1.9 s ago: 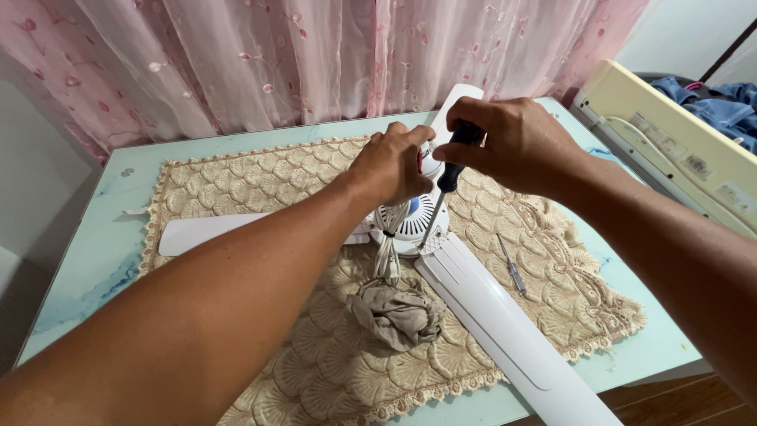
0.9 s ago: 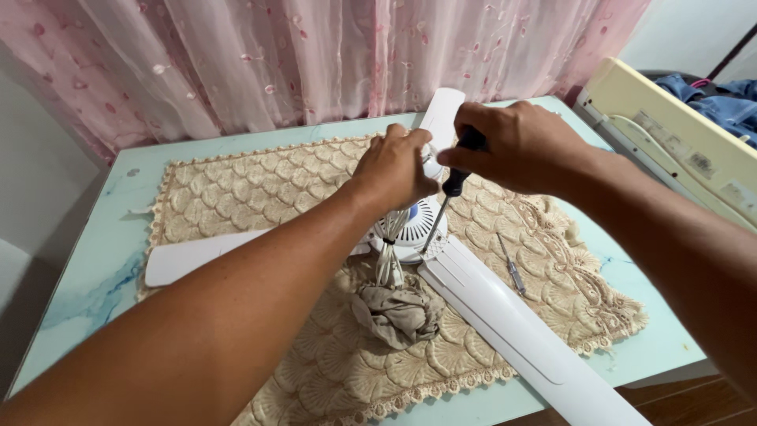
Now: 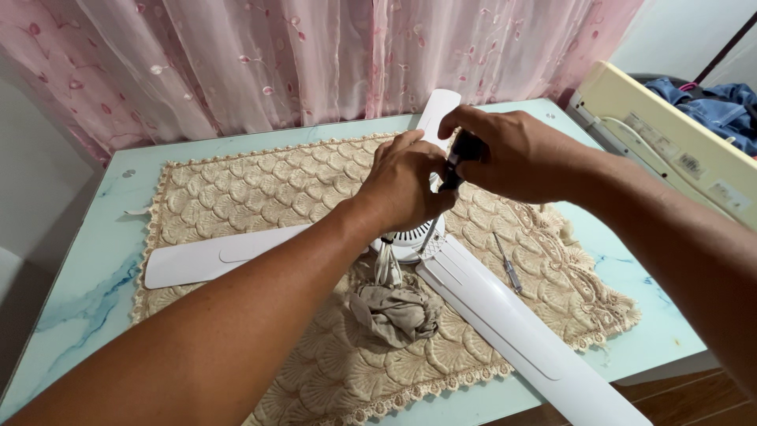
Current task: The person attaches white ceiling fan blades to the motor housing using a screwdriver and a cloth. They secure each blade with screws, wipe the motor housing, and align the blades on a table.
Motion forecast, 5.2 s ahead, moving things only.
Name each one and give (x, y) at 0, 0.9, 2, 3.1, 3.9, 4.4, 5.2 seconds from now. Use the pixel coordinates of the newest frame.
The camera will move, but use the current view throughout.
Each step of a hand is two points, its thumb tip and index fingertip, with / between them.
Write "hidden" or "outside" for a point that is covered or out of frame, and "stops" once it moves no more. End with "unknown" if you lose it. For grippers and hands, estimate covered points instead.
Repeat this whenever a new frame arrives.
right hand: (439, 165)/(442, 135) (438, 165)/(436, 133) (446, 165)/(448, 135) (448, 168)/(445, 138) (446, 161)/(480, 152) (440, 161)/(450, 142) (448, 150)/(463, 136)

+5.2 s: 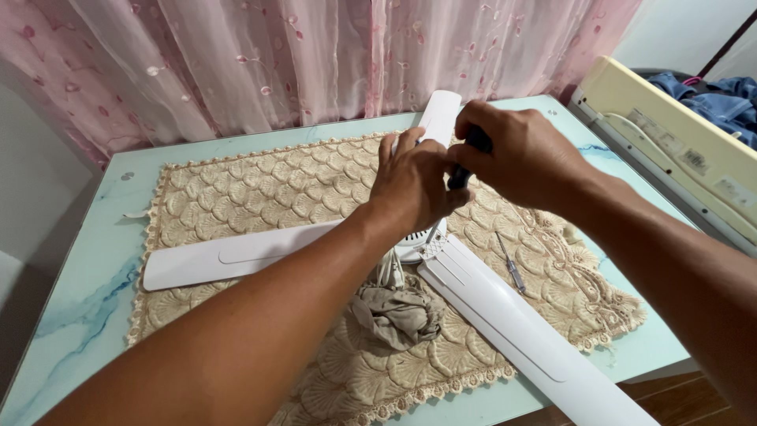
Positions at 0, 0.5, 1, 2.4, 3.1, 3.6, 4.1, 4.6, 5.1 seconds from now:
screwdriver with dark blue handle: (455, 188) (466, 185) (465, 185) (465, 183) (525, 199) (490, 240) (490, 246) (518, 252) (518, 252)
crumpled grey-beige cloth: (396, 316) (396, 316) (396, 316) (396, 316) (396, 316) (396, 316) (403, 314) (477, 291) (520, 320)
left hand: (467, 197)/(453, 183) (482, 195)/(465, 186) (482, 195)/(465, 184) (474, 193)/(463, 177) (379, 180)/(365, 176) (409, 298)/(357, 269) (390, 320)/(371, 317) (478, 300)/(466, 287) (404, 356)/(393, 297)
right hand: (450, 151)/(464, 137) (466, 150)/(475, 132) (465, 150)/(474, 134) (462, 140)/(476, 135) (550, 215)/(555, 211) (505, 274)/(498, 263) (506, 276)/(514, 251) (468, 275)/(450, 270) (517, 326)/(506, 301)

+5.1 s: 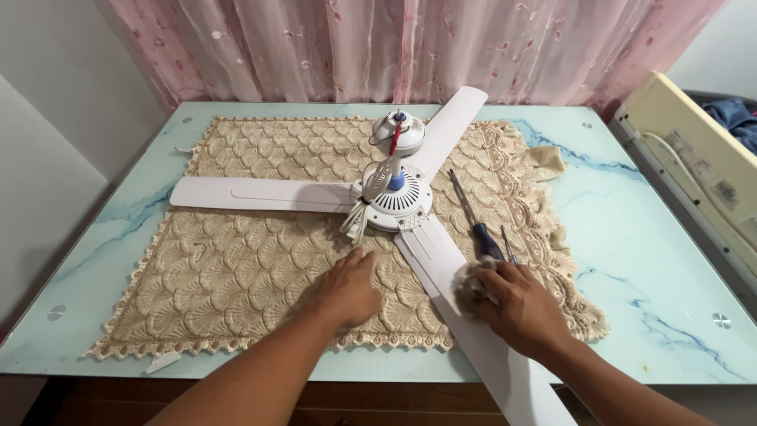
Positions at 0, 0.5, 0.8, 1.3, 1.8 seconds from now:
crumpled grey-beige cloth: (475, 290) (512, 282) (569, 274) (579, 277) (579, 277)
left hand: (365, 295)/(371, 248) (384, 312)/(369, 267) (386, 316)/(371, 272) (382, 323)/(369, 277) (379, 329)/(365, 282)
right hand: (480, 301)/(477, 279) (518, 299)/(525, 270) (567, 280)/(579, 247) (463, 318)/(475, 276) (457, 342)/(473, 273)

